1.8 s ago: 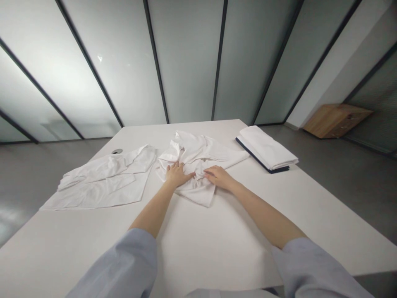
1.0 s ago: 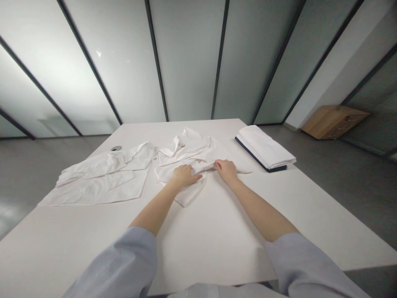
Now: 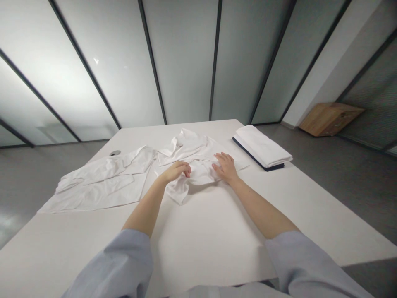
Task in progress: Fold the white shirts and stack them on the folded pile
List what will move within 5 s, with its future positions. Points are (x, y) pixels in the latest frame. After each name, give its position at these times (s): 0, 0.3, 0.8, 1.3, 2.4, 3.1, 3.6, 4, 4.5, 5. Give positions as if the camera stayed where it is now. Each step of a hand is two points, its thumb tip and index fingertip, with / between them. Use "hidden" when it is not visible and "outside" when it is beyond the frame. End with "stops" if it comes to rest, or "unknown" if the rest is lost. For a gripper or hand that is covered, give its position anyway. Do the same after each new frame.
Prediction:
white button-up shirt: (195, 162) (196, 166) (197, 169) (192, 170) (196, 170) (197, 184) (198, 193) (198, 202) (198, 200) (194, 197)
left hand: (189, 168)/(191, 174) (193, 174)/(185, 169) (189, 175)/(183, 167) (164, 148)/(172, 150) (179, 171)/(175, 162) (178, 170)/(173, 166) (181, 174)/(176, 166) (181, 152)/(176, 144) (187, 158)/(184, 147) (187, 164)/(181, 157)
right hand: (213, 164)/(213, 156) (213, 168)/(214, 165) (214, 168)/(217, 171) (198, 156)/(193, 155) (238, 139)/(237, 138) (210, 169)/(213, 166) (209, 173)/(212, 167) (200, 153)/(201, 147) (200, 151)/(198, 143) (205, 166)/(208, 159)

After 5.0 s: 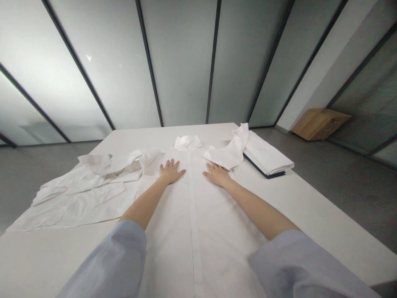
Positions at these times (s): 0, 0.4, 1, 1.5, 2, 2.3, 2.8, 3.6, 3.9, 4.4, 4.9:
white button-up shirt: (191, 205) (192, 202) (192, 201) (195, 200) (194, 201) (194, 199) (196, 191) stops
left hand: (184, 170)/(178, 162) (175, 169)/(170, 160) (177, 171)/(174, 164) (179, 170)/(174, 163) (179, 170)/(174, 163) (177, 174)/(174, 163) (174, 156)/(177, 160) (151, 177)/(148, 160) (154, 178)/(152, 164) (149, 186)/(154, 185) (146, 205)/(152, 203)
right hand: (204, 172)/(206, 165) (203, 168)/(205, 161) (205, 167)/(206, 163) (237, 148)/(237, 147) (213, 149)/(214, 139) (193, 190)/(189, 185) (203, 177)/(202, 168) (210, 165)/(213, 158) (209, 167)/(211, 160) (217, 165)/(218, 160) (216, 169)/(217, 162)

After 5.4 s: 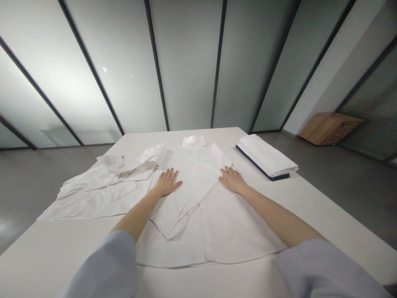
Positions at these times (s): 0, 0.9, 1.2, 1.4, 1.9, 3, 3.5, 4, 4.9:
left hand: (180, 181)/(177, 171) (176, 184)/(173, 178) (175, 183)/(173, 178) (176, 184)/(173, 177) (178, 183)/(173, 175) (187, 185)/(184, 176) (171, 174)/(169, 166) (161, 165)/(157, 158) (183, 175)/(183, 169)
right hand: (220, 177)/(221, 170) (218, 151)/(219, 151) (223, 149)/(224, 150) (218, 155)/(220, 151) unknown

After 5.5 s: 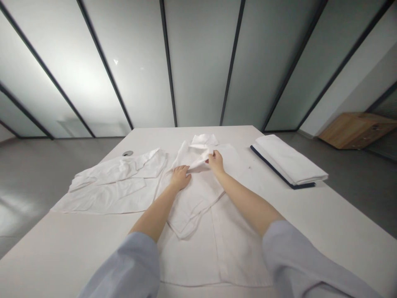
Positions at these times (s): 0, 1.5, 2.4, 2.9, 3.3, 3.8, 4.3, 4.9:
white button-up shirt: (206, 197) (209, 197) (209, 196) (208, 196) (207, 200) (210, 205) stops
left hand: (188, 175)/(190, 167) (184, 173)/(187, 169) (177, 167)/(181, 162) (176, 163)/(178, 163) (178, 157)/(174, 151) (174, 151)/(173, 153) (191, 165)/(183, 160) (187, 166)/(181, 159)
right hand: (209, 155)/(206, 155) (252, 163)/(256, 152) (268, 191)/(261, 195) (249, 188)/(246, 186) (239, 185)/(236, 178) (242, 190)/(239, 182) (235, 187)/(237, 186) (242, 188)/(246, 190)

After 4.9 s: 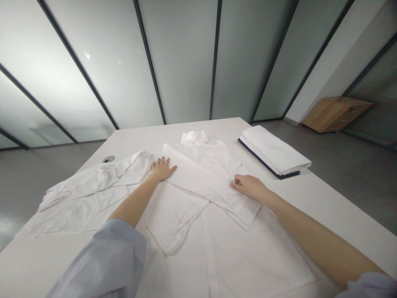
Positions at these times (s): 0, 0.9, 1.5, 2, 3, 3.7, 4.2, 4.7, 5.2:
white button-up shirt: (202, 204) (202, 208) (204, 223) (206, 228) (207, 231) (205, 231) (205, 232) (205, 227) (198, 206)
left hand: (175, 166)/(168, 159) (190, 175)/(182, 164) (192, 183)/(182, 170) (184, 158)/(177, 153) (184, 162)/(182, 155) (191, 165)/(181, 158) (192, 170)/(186, 160) unknown
right hand: (231, 183)/(235, 185) (214, 195)/(209, 187) (211, 176)/(211, 167) (214, 157)/(213, 153) (214, 157)/(213, 152) (202, 163)/(206, 155) (202, 164)/(206, 156) (209, 160)/(210, 153) (203, 176)/(208, 166)

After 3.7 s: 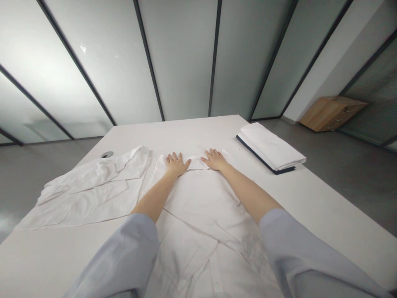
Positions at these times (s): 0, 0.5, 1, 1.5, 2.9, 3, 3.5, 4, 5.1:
white button-up shirt: (203, 225) (203, 225) (203, 221) (196, 201) (197, 173) (197, 171) (195, 167) stops
right hand: (201, 159)/(205, 152) (200, 160)/(205, 152) (208, 156)/(209, 150) (201, 172)/(207, 162) (206, 167)/(208, 159) (206, 165)/(208, 157) (214, 173)/(213, 167) (225, 177)/(221, 168) (223, 172)/(220, 173)

